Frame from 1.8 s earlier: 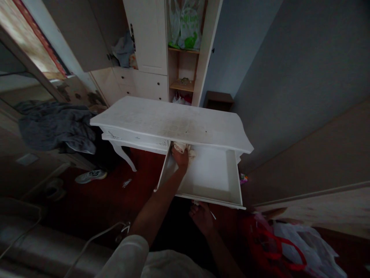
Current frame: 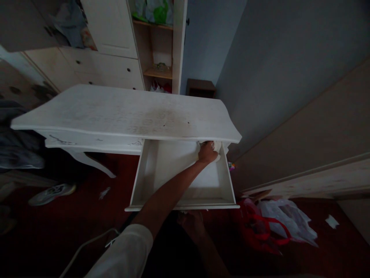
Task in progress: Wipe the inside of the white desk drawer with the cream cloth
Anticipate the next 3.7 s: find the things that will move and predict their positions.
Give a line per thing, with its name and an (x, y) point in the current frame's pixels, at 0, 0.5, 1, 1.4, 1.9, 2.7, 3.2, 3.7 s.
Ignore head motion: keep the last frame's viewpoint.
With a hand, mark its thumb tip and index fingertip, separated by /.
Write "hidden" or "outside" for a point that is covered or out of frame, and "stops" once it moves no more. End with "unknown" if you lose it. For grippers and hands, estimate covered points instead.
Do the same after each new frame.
cream cloth: (210, 148) (211, 160) (217, 189) (210, 190) (176, 190) (164, 180) (168, 155) (171, 157)
white desk drawer: (183, 175) (181, 174) (181, 173) (180, 172) (182, 172) (190, 177) stops
left hand: (214, 153)/(215, 145) (207, 165)/(215, 158) (227, 195)/(223, 183) (210, 194)/(221, 191) (176, 193)/(189, 192) (163, 178)/(166, 178) (165, 148)/(169, 146) (166, 155)/(169, 148)

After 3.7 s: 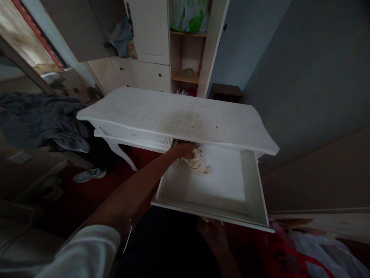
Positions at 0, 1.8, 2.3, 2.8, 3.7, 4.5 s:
cream cloth: (194, 159) (174, 200) (215, 202) (248, 202) (234, 177) (235, 166)
white desk drawer: (212, 184) (212, 183) hidden hidden (201, 180) (201, 180)
left hand: (190, 157)/(193, 150) (166, 208)/(171, 194) (220, 221)/(230, 205) (260, 209)/(279, 205) (240, 180)/(248, 166) (245, 165)/(249, 150)

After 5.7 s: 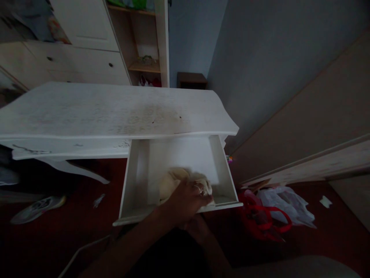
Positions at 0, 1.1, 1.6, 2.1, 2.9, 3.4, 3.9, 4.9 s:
cream cloth: (185, 186) (155, 161) (147, 135) (171, 81) (165, 114) stops
white desk drawer: (178, 177) (188, 179) (186, 179) (186, 177) (182, 174) (182, 173) (182, 164) (176, 144)
left hand: (205, 204)/(212, 199) (152, 163)/(155, 146) (146, 131)/(144, 111) (166, 93)/(164, 68) (158, 118)/(151, 103) unknown

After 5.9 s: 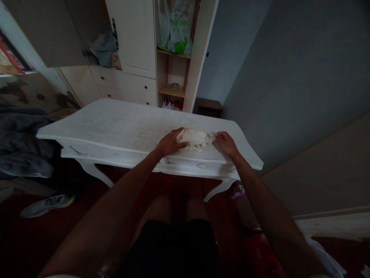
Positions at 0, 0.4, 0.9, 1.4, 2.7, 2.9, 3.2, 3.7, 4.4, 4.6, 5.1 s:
cream cloth: (194, 139) (194, 139) (186, 140) (180, 139) (173, 170) (170, 170) (176, 172) (203, 176) (228, 173) (221, 173) (201, 172)
left hand: (188, 145)/(184, 129) (189, 148)/(180, 125) (170, 121)/(182, 129) (169, 126)/(169, 126) (172, 129)/(172, 130) (171, 129)/(172, 130) (171, 129)/(172, 131) (170, 129)/(171, 129) (190, 174)/(190, 174) (194, 168)/(197, 173) (191, 183)/(191, 185)
right hand: (215, 136)/(215, 136) (215, 134)/(212, 137) (182, 143)/(184, 131) (180, 150)/(184, 136) (178, 176)/(177, 163) (173, 175)/(173, 163) (180, 180)/(179, 168) (214, 186)/(209, 173) (231, 180)/(237, 171) (224, 180)/(230, 170) (206, 178)/(206, 166)

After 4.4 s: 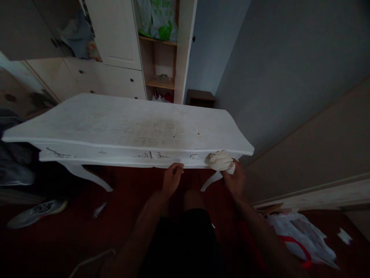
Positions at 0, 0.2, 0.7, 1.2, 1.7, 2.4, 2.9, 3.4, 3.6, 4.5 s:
cream cloth: (221, 161) (214, 162) (194, 163) (157, 162) (206, 166) (202, 127) (210, 128) stops
white desk drawer: (193, 158) (193, 158) (193, 158) (193, 158) (193, 158) (193, 158) (193, 158) (193, 158) (194, 158) (196, 173)
left hand: (182, 166)/(183, 166) (187, 159)/(191, 164) (185, 175)/(186, 177) (179, 200)/(177, 202) (183, 205)/(184, 207) (182, 204)/(182, 206) (180, 194)/(181, 194) (187, 156)/(194, 162) (193, 155)/(199, 161) (199, 189)/(205, 195)
right hand: (224, 168)/(229, 158) (217, 168)/(223, 158) (199, 168)/(198, 156) (163, 169)/(160, 158) (216, 175)/(210, 164) (208, 134)/(209, 118) (251, 132)/(246, 135) (238, 135)/(239, 135) stops

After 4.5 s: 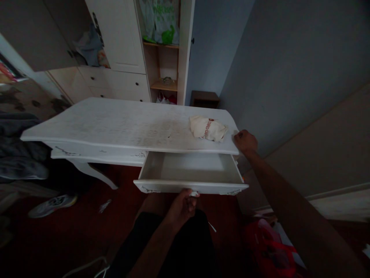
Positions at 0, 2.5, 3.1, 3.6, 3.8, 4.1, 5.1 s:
cream cloth: (208, 129) (200, 130) (199, 181) (208, 170) (195, 167) (178, 165) (161, 210)
white desk drawer: (190, 173) hidden (192, 193) stops
right hand: (237, 136)/(239, 136) (195, 138)/(196, 124) (196, 188)/(193, 170) (199, 163)/(203, 157) (187, 158)/(196, 155) (168, 161)/(177, 155) (150, 220)/(149, 203)

